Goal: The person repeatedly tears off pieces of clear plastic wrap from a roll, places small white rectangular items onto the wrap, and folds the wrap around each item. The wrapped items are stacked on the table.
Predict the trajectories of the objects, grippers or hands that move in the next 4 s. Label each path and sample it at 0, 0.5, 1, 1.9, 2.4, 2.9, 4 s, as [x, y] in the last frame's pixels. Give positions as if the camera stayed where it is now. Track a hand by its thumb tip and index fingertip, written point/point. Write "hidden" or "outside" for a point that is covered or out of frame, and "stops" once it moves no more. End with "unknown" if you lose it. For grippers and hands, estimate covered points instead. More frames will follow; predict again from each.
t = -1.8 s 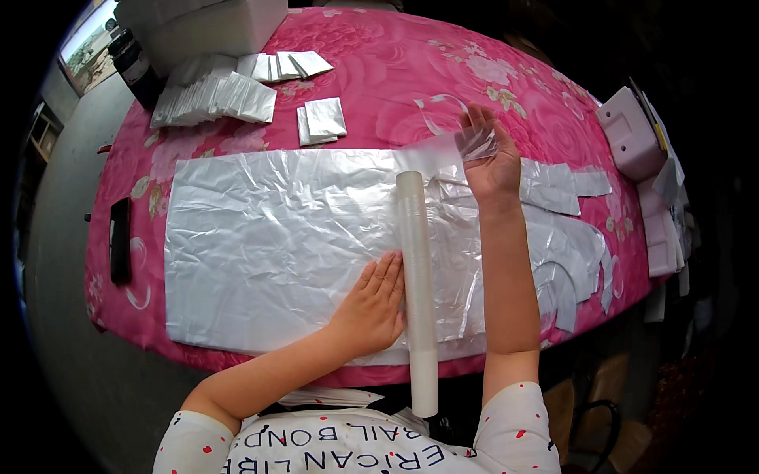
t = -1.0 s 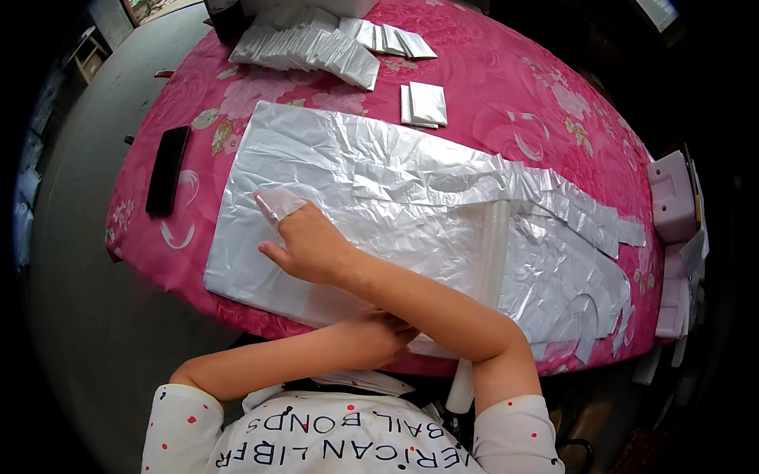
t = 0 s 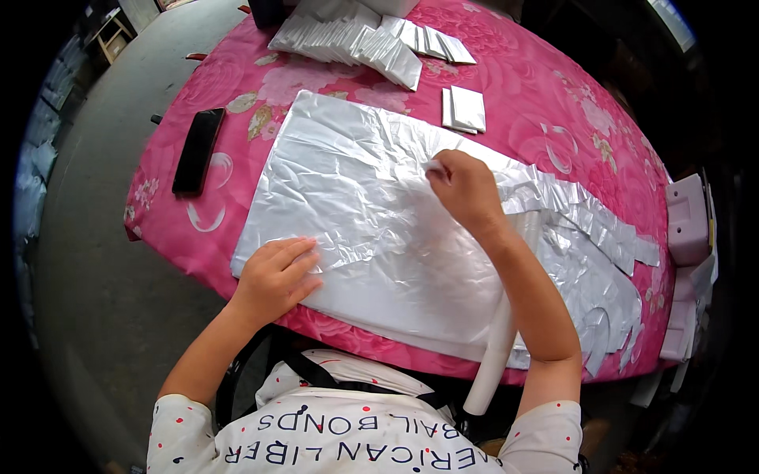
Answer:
clear plastic bag: [391, 225] [407, 230] [386, 228] [370, 227] stops
left hand: [310, 280]/[313, 258] [302, 263]/[293, 248] [301, 264]/[298, 252] [307, 280]/[310, 264] [327, 290]/[314, 271] [319, 272]/[323, 257] [330, 300]/[317, 267]
right hand: [436, 172]/[442, 167] [668, 258]/[672, 259] [392, 280]/[385, 250] [346, 273]/[344, 258] [338, 291]/[338, 279] [347, 275]/[347, 271] [343, 295]/[339, 287]

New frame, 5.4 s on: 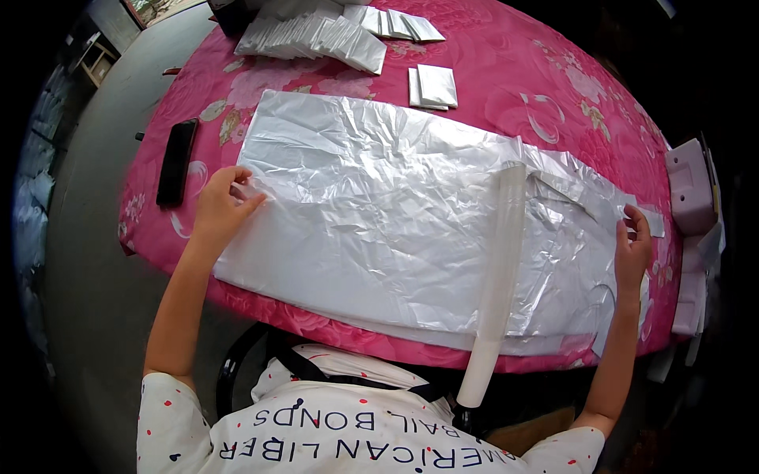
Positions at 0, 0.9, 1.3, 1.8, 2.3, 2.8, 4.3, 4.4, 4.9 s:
white plastic roll tube: [499, 288] [499, 288] [499, 288] [499, 288] [499, 288] [499, 288] [327, 245] [308, 240] [277, 234]
clear plastic bag: [391, 219] [350, 217] [346, 219] [352, 221] [426, 226] [448, 218] [300, 200] [288, 190] [274, 200]
left hand: [258, 196]/[247, 177] [286, 268]/[274, 260] [304, 284]/[283, 266] [286, 269]/[273, 257] [278, 273]/[267, 258] [439, 272]/[459, 238] [236, 299]/[245, 280] [236, 305]/[245, 283] [230, 311]/[234, 288]
right hand: [622, 221]/[627, 208] [298, 289]/[292, 264] [292, 277]/[303, 276] [427, 235]/[426, 245] [637, 262]/[635, 263] [617, 285]/[629, 267] [324, 260]/[305, 214] [291, 254]/[276, 212] [300, 234]/[287, 190]

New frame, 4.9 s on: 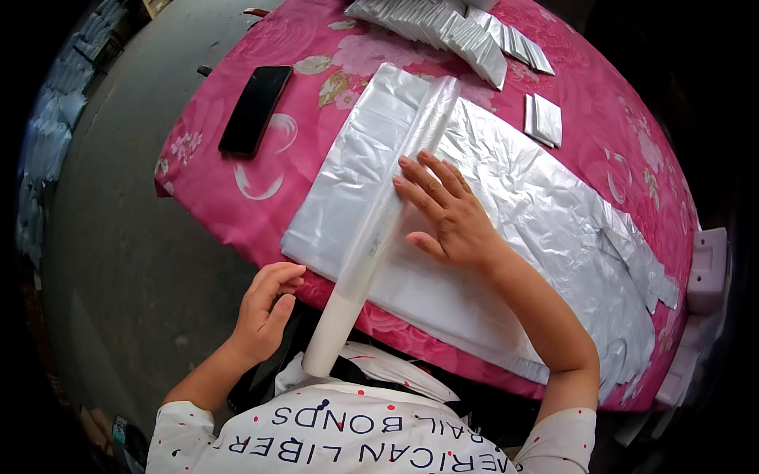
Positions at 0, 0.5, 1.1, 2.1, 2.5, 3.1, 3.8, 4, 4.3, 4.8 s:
white plastic roll tube: [381, 225] [326, 205] [443, 221] [382, 303] [379, 302] [369, 331] [465, 279] [474, 276] [470, 270] [524, 257]
clear plastic bag: [374, 184] [340, 163] [464, 177] [436, 265] [435, 262] [496, 265] [486, 245] [499, 245] [503, 241] [487, 265]
left hand: [293, 296]/[301, 269] [318, 333]/[306, 287] [377, 351]/[377, 326] [325, 346]/[340, 360] [325, 347]/[347, 359] [315, 370]/[328, 368] [435, 297]/[456, 264] [441, 346]/[473, 303] [423, 356]/[460, 309] [422, 367]/[460, 321]
right hand: [401, 230]/[396, 179] [322, 173]/[363, 114] [431, 205]/[431, 164] [541, 190]/[534, 182] [505, 216]/[494, 214] [571, 211]/[568, 221] [551, 190]/[548, 197] [543, 180]/[541, 186] [554, 180]/[561, 168] [534, 292]/[545, 257]

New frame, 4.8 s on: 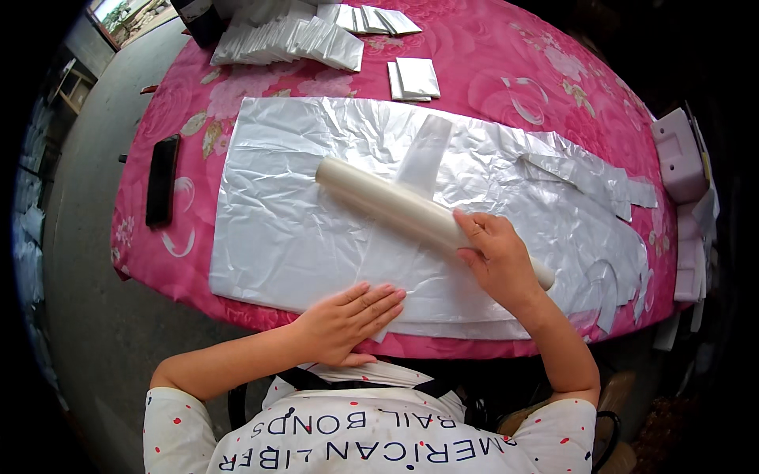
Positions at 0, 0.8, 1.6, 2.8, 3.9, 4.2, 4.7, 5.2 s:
white plastic roll tube: [433, 222] [407, 189] [421, 139] stops
clear plastic bag: [397, 243] [398, 240] [393, 272] [402, 207] [398, 218] [398, 220] [399, 225] [393, 217]
left hand: [377, 360]/[397, 305] [381, 343]/[409, 318] [362, 341]/[387, 324] [395, 270]/[396, 218] [387, 239]/[371, 198] [382, 236]/[368, 181] [428, 263]/[399, 191] [362, 306]/[370, 270]
right hand: [465, 252]/[459, 212] [438, 206]/[422, 175] [415, 298]/[390, 269] [417, 248]/[409, 209] [420, 228]/[421, 236] [417, 225]/[424, 237] [417, 239]/[428, 242] [394, 222]/[398, 185]

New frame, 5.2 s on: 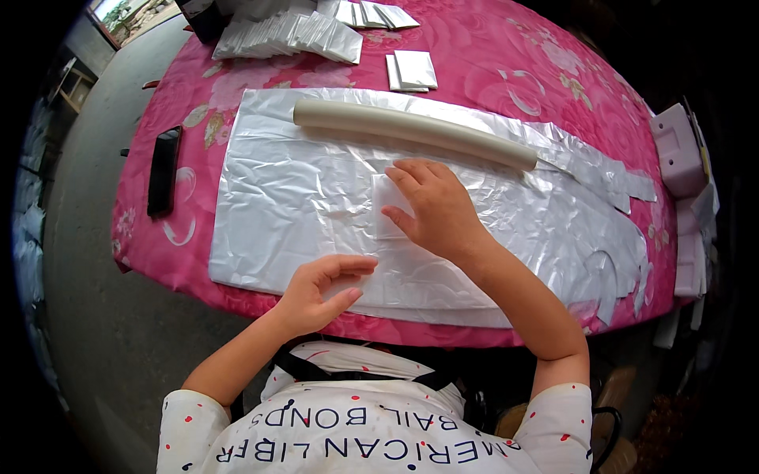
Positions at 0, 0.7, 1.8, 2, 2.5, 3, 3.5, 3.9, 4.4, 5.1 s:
white plastic roll tube: [419, 128] [419, 128] [416, 174] [418, 226] [492, 238] [502, 241] [510, 244] [492, 245] stops
clear plastic bag: [391, 206] [298, 321] [429, 72] stops
clear plastic bag: [362, 213] [362, 213] [362, 213] [362, 213] [362, 213] [516, 220] [385, 219] [375, 212] [382, 213] [390, 203]
left hand: [359, 292]/[368, 257] [294, 341]/[294, 328] [370, 303]/[377, 252] [424, 283]/[430, 217] [492, 315]/[503, 260] [505, 319]/[518, 274] [329, 237]/[334, 236] [313, 212]/[329, 188] [475, 279]/[482, 231] [473, 284]/[479, 233]
right hand: [392, 210]/[396, 173] [318, 307]/[320, 301] [464, 230]/[468, 198] [452, 282]/[450, 244] [608, 250]/[612, 240] [625, 257]/[626, 256] [492, 336]/[500, 314] [469, 350]/[482, 345] [481, 343]/[486, 345] [524, 101]/[513, 86]

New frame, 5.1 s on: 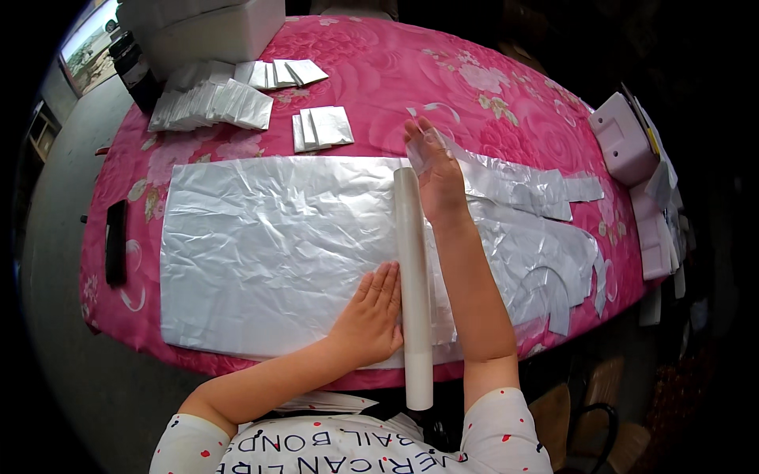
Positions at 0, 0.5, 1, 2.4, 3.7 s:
white plastic roll tube: [414, 288] [414, 288] [410, 288] [188, 291] [271, 345]
clear plastic bag: [320, 255] [309, 253] [304, 254] [214, 234] [302, 293]
left hand: [399, 325]/[397, 276] [394, 311]/[395, 273] [355, 171]/[383, 187] [213, 396]/[206, 357] [229, 395]/[261, 404]
right hand: [420, 138]/[411, 124] [234, 329]/[220, 287] [425, 308]/[421, 267] [160, 271]/[175, 222] [338, 196]/[338, 191]

